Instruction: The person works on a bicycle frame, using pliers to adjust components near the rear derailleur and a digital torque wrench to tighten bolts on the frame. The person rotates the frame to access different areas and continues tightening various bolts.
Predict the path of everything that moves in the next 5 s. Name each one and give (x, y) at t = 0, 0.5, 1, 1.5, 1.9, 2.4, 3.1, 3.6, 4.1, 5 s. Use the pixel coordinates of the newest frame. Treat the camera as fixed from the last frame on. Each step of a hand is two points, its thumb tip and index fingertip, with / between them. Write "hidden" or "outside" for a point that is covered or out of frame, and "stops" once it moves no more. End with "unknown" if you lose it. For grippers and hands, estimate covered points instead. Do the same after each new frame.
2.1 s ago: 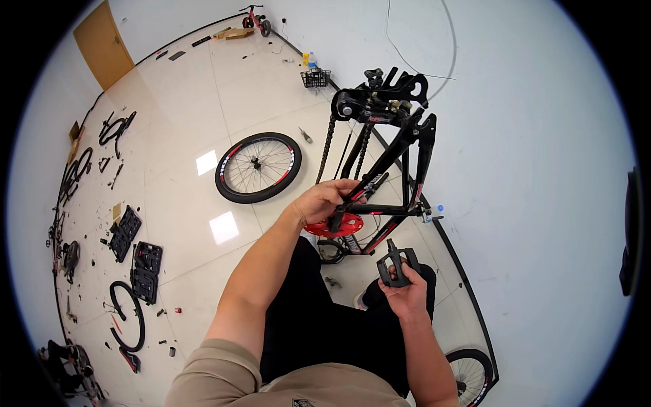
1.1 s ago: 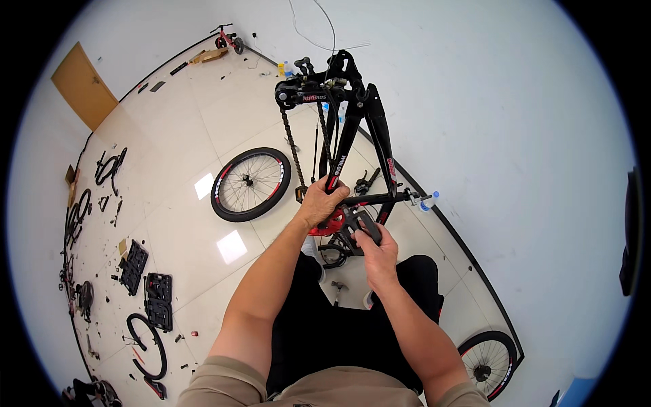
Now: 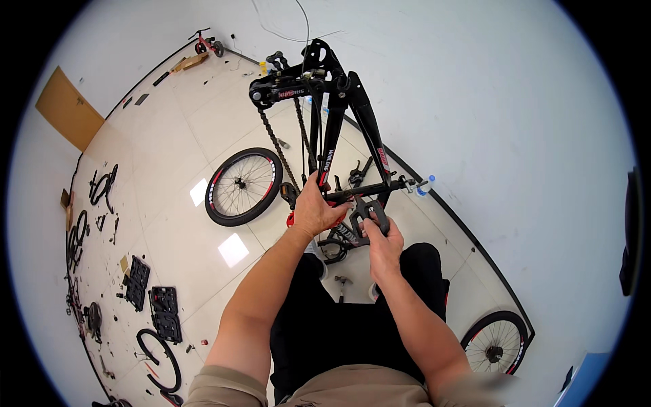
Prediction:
right hand: (367, 221)/(368, 216) (358, 224)/(360, 217) (360, 219)/(361, 217) (375, 218)/(374, 218) (377, 220)/(374, 218) (368, 225)/(379, 213) (378, 227)/(365, 223) (366, 238)/(376, 224) (371, 235)/(371, 226) (368, 245)/(375, 223)

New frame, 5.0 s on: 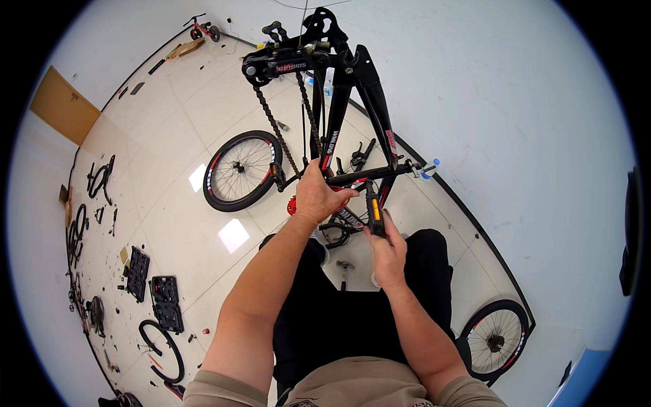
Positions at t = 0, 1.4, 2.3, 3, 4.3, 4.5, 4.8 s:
right hand: (373, 231)/(380, 208) (376, 233)/(391, 210) (389, 225)/(378, 224) (373, 233)/(382, 210) (389, 223)/(381, 222) (390, 223)/(381, 222) (374, 229)/(382, 212)

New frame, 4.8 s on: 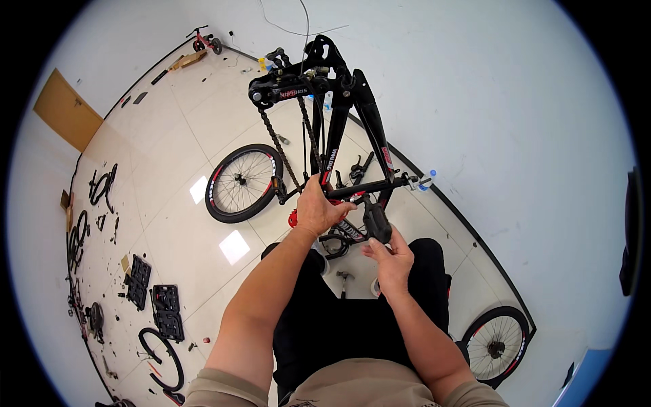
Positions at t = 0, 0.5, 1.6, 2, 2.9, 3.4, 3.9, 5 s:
right hand: (372, 239)/(379, 222) (372, 242)/(386, 225) (379, 238)/(377, 232) (393, 237)/(378, 234) (390, 240)/(375, 240) (382, 239)/(380, 234) (369, 250)/(375, 227) (359, 205)/(355, 202)

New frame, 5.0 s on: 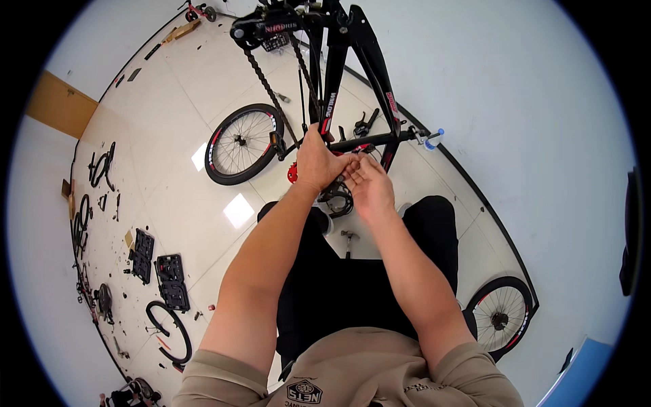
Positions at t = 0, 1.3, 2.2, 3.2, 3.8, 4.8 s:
black and red bicycle frame: (333, 104) (345, 122) (344, 123) (329, 120) (323, 126) (311, 129)
black bicycle pedal with orange reflector: hidden (379, 244) (362, 233) (433, 186) (377, 201) (372, 200)
left hand: (356, 157)/(325, 134) (318, 129)/(292, 100) (318, 135)/(294, 102) (351, 173)/(320, 150) (352, 178)/(319, 157) (348, 178)/(318, 155)
right hand: (364, 159)/(360, 156) (368, 244)/(369, 245) (362, 227)/(363, 231) (444, 185)/(434, 176) (379, 194)/(378, 189) (373, 194)/(370, 189)

